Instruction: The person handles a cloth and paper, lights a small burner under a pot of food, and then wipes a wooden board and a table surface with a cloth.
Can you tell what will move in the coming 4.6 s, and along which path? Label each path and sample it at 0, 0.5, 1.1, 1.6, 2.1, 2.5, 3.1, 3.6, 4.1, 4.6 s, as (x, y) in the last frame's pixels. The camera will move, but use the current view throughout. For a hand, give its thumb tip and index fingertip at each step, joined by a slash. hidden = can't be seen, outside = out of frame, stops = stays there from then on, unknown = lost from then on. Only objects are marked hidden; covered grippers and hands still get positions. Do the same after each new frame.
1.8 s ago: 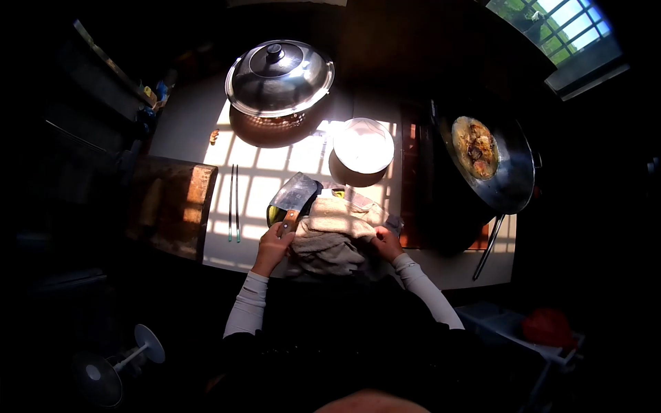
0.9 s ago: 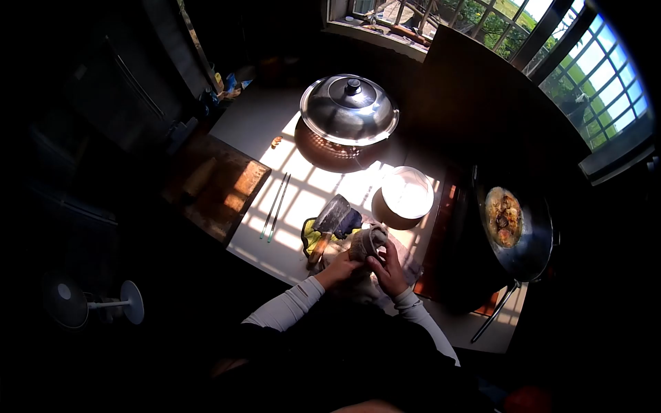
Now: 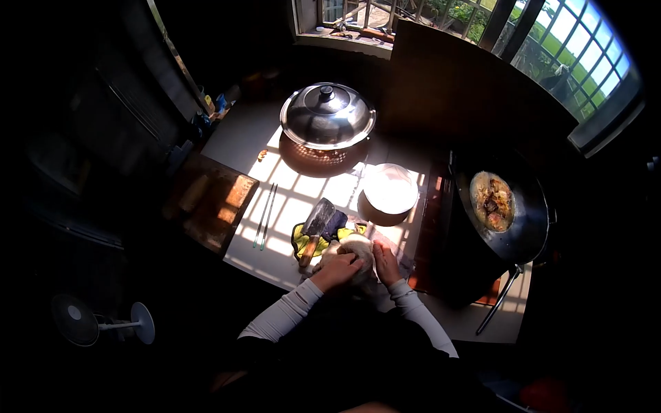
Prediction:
beige cloth: (353, 254) (359, 283) (359, 283) hidden hidden hidden hidden hidden hidden hidden
left hand: (360, 263)/(355, 258) (416, 299)/(424, 271) (309, 253)/(306, 233) (358, 342)/(374, 328) outside outside outside outside outside (179, 407)/(181, 408)
right hand: (377, 243)/(374, 243) (421, 250)/(394, 236) (331, 299)/(311, 288) (346, 367)/(344, 357) outside outside outside outside (170, 408)/(177, 405) (150, 331)/(153, 328)

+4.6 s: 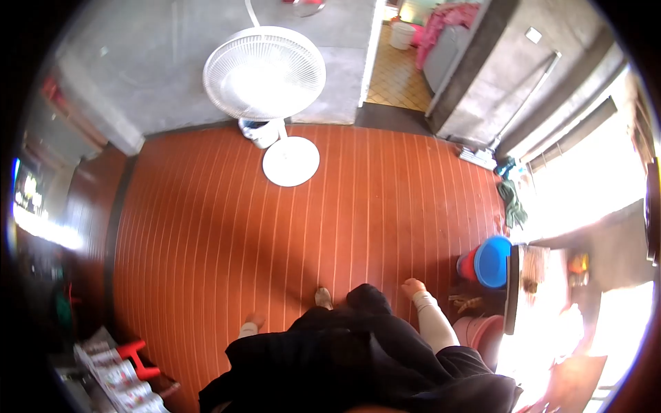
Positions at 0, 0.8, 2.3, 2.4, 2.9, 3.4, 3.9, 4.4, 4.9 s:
left hand: (264, 317)/(261, 316) (336, 182)/(334, 187) (388, 63)/(388, 66) (384, 65)/(382, 68) (394, 38)/(393, 41) (391, 25)/(389, 28) (380, 17)/(379, 19) (375, 9)/(374, 11) (368, 4)/(366, 5)
right hand: (402, 286)/(404, 285) (431, 189)/(429, 190) (434, 56)/(434, 58) (432, 55)/(433, 57) (435, 50)/(435, 53) (419, 23)/(419, 25) (416, 22)/(417, 24) (415, 18)/(415, 19) (394, 1)/(394, 2)

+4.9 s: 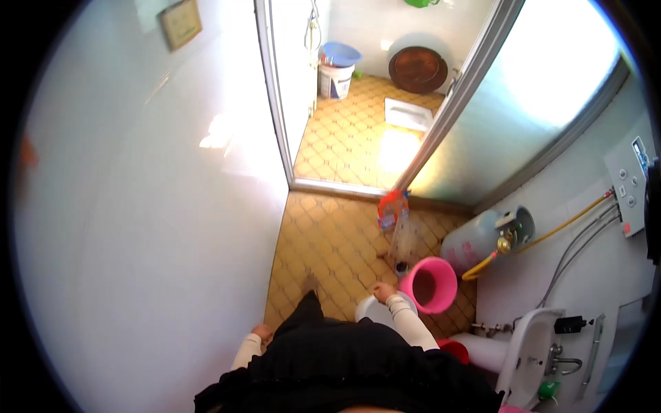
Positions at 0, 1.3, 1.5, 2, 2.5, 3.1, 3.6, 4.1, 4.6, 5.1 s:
left hand: (271, 331)/(270, 330) (311, 127)/(310, 131) (316, 104)/(316, 108) (354, 75)/(354, 77) (397, 74)/(396, 77) (418, 71)/(417, 72) (441, 75)/(441, 76) (461, 83)/(459, 85) (460, 86)/(460, 88) (472, 83)/(471, 84)
right hand: (375, 292)/(375, 289) (391, 107)/(390, 109) (400, 106)/(400, 109) (419, 101)/(420, 105) (461, 101)/(461, 104) (529, 69)/(533, 69) (546, 77)/(551, 76) (550, 91)/(556, 89) (553, 94)/(559, 92) (553, 88)/(561, 90)

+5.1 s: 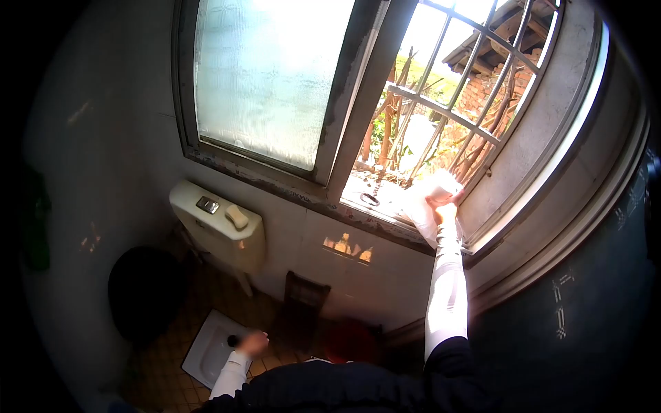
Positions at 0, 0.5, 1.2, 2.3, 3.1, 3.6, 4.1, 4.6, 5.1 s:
toilet paper roll: (436, 192) (349, 305) (333, 302) (351, 315) (404, 205) (442, 185) (439, 196) (451, 231) hidden
length of white toilet paper: hidden hidden (370, 334) (355, 356) (382, 371) (400, 391) (395, 396) (393, 395) outside
left hand: (267, 339)/(267, 337) (334, 324)/(344, 303) (327, 327)/(328, 299) (335, 325)/(345, 308) (412, 230)/(406, 215) (443, 203)/(428, 180) (444, 206)/(434, 183) (383, 380)/(399, 363) outside
right hand: (439, 197)/(462, 188) (360, 311)/(368, 283) (399, 323)/(393, 314) (358, 344)/(372, 327) (382, 370)/(387, 366) (401, 393)/(408, 387) (398, 394)/(407, 390) (400, 388)/(402, 382) outside

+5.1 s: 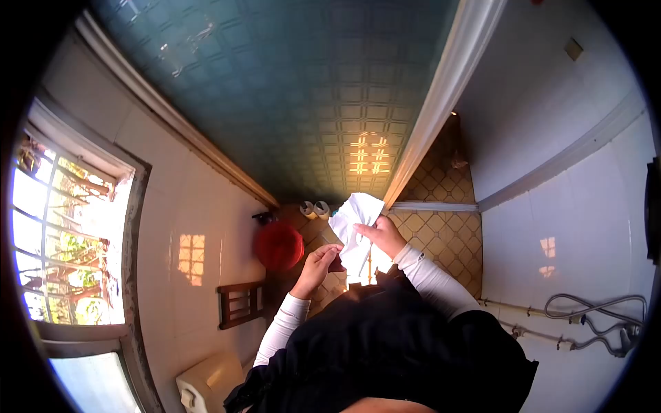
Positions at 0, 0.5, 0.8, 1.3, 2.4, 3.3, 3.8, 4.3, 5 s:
length of white toilet paper: (355, 228) (472, 195) (477, 159) (499, 139) (446, 53) (427, 13) outside outside outside
left hand: (337, 251)/(344, 249) (468, 185)/(470, 191) (469, 151)/(472, 154) (495, 129)/(494, 131) (437, 50)/(439, 52) (416, 10)/(418, 12) outside outside outside
right hand: (357, 230)/(356, 225) (485, 195)/(485, 185) (494, 165)/(491, 162) (512, 149)/(509, 144) (461, 56)/(458, 54) (437, 14)/(436, 14) outside outside outside

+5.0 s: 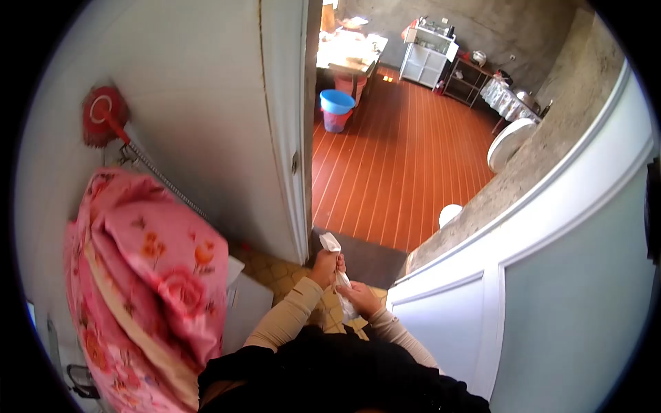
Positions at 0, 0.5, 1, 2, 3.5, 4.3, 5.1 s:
length of white toilet paper: (340, 281) (412, 203) (434, 150) (432, 95) (454, 78) (483, 99) (484, 95)
left hand: (340, 245)/(339, 249) (364, 180)/(368, 180) (384, 142)/(384, 143) (427, 89)/(428, 95) (455, 77)/(455, 81) (484, 99)/(484, 100) (484, 95)/(484, 97)
right hand: (339, 286)/(337, 291) (409, 198)/(403, 204) (434, 144)/(430, 148) (434, 91)/(428, 95) (478, 78)/(478, 79) (569, 140)/(574, 143) (551, 86)/(553, 90)

